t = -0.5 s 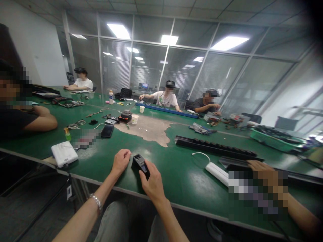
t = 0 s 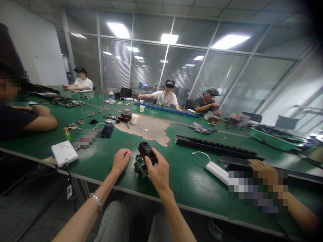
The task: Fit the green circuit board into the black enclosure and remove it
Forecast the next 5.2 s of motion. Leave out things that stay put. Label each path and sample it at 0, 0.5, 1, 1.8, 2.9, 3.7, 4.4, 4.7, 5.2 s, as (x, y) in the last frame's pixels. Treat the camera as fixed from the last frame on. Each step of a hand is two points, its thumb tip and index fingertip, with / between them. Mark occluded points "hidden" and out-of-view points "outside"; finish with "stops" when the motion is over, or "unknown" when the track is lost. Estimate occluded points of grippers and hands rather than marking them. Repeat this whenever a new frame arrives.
black enclosure: (147, 153) (152, 158) (152, 158) (142, 161) (148, 152) (153, 158) (156, 157) (147, 158) (143, 164)
right hand: (149, 157)/(152, 149) (154, 161)/(157, 153) (154, 163)/(157, 154) (143, 166)/(145, 155) (149, 157)/(153, 148) (154, 163)/(159, 154) (157, 160)/(161, 154) (148, 162)/(152, 153) (144, 168)/(147, 157)

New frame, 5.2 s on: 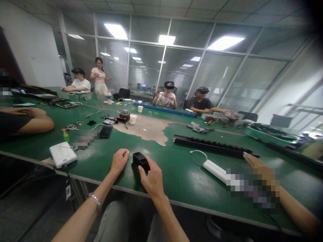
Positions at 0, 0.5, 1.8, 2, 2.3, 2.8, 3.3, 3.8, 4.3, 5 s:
black enclosure: (141, 163) (142, 165) (145, 160) (144, 164) (143, 171) (140, 164) (157, 156) (153, 162) (149, 156) (139, 165)
right hand: (142, 167)/(145, 155) (144, 170)/(147, 161) (147, 168)/(151, 161) (146, 172)/(150, 164) (143, 180)/(149, 165) (140, 169)/(146, 159) (156, 160)/(163, 152) (153, 167)/(160, 157) (149, 163)/(154, 153) (140, 171)/(145, 159)

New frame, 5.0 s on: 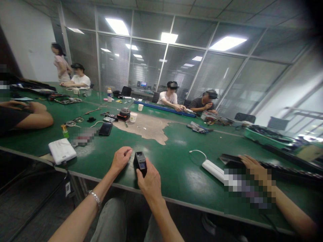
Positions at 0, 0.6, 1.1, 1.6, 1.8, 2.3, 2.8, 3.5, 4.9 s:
black enclosure: (140, 163) (142, 161) (155, 157) (154, 162) (153, 161) (146, 158) (141, 164) (142, 165) (156, 159)
right hand: (141, 170)/(146, 157) (142, 166)/(148, 156) (155, 163)/(161, 155) (154, 167)/(161, 158) (155, 167)/(161, 158) (146, 164)/(153, 155) (141, 170)/(148, 159) (143, 170)/(149, 163) (156, 163)/(162, 158)

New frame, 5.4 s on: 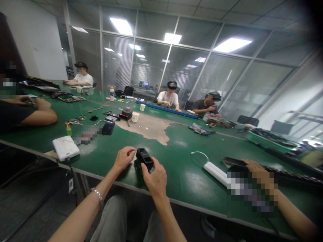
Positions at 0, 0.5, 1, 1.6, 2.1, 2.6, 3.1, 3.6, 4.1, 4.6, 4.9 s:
black enclosure: (144, 159) (143, 163) (144, 161) (159, 159) (157, 161) (150, 155) (144, 160) (143, 164) (157, 154) (157, 161) (157, 161)
right hand: (145, 164)/(152, 157) (143, 168)/(151, 160) (144, 165)/(151, 159) (159, 163)/(166, 158) (156, 166)/(167, 159) (150, 162)/(156, 156) (144, 166)/(151, 158) (142, 170)/(153, 161) (158, 160)/(164, 153) (158, 167)/(164, 161) (157, 167)/(166, 161)

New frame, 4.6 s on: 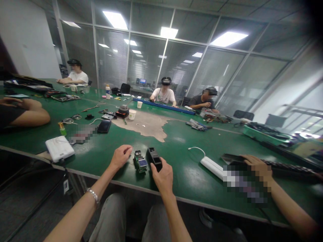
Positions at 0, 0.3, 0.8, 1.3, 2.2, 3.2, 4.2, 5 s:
black enclosure: (153, 159) (154, 158) (146, 155) (141, 159) (142, 154) (155, 159) (143, 156) (140, 162)
right hand: (155, 164)/(161, 158) (154, 164)/(163, 158) (147, 160)/(153, 156) (141, 163)/(147, 158) (143, 160)/(148, 155) (154, 164)/(164, 157) (144, 161)/(150, 157) (139, 167)/(150, 159)

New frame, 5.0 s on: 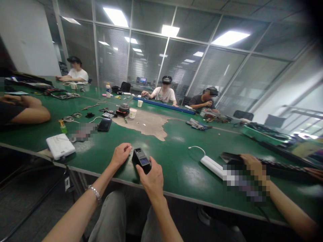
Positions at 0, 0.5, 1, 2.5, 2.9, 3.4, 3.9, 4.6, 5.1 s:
black enclosure: (141, 161) (147, 150) (154, 155) (142, 161) (141, 162) (150, 147) (156, 157) (154, 153) (142, 157)
right hand: (140, 166)/(151, 157) (149, 155)/(152, 151) (155, 159)/(160, 155) (141, 168)/(150, 157) (141, 166)/(148, 159) (153, 151)/(157, 146) (157, 161)/(165, 155) (157, 159)/(160, 155) (145, 163)/(150, 156)

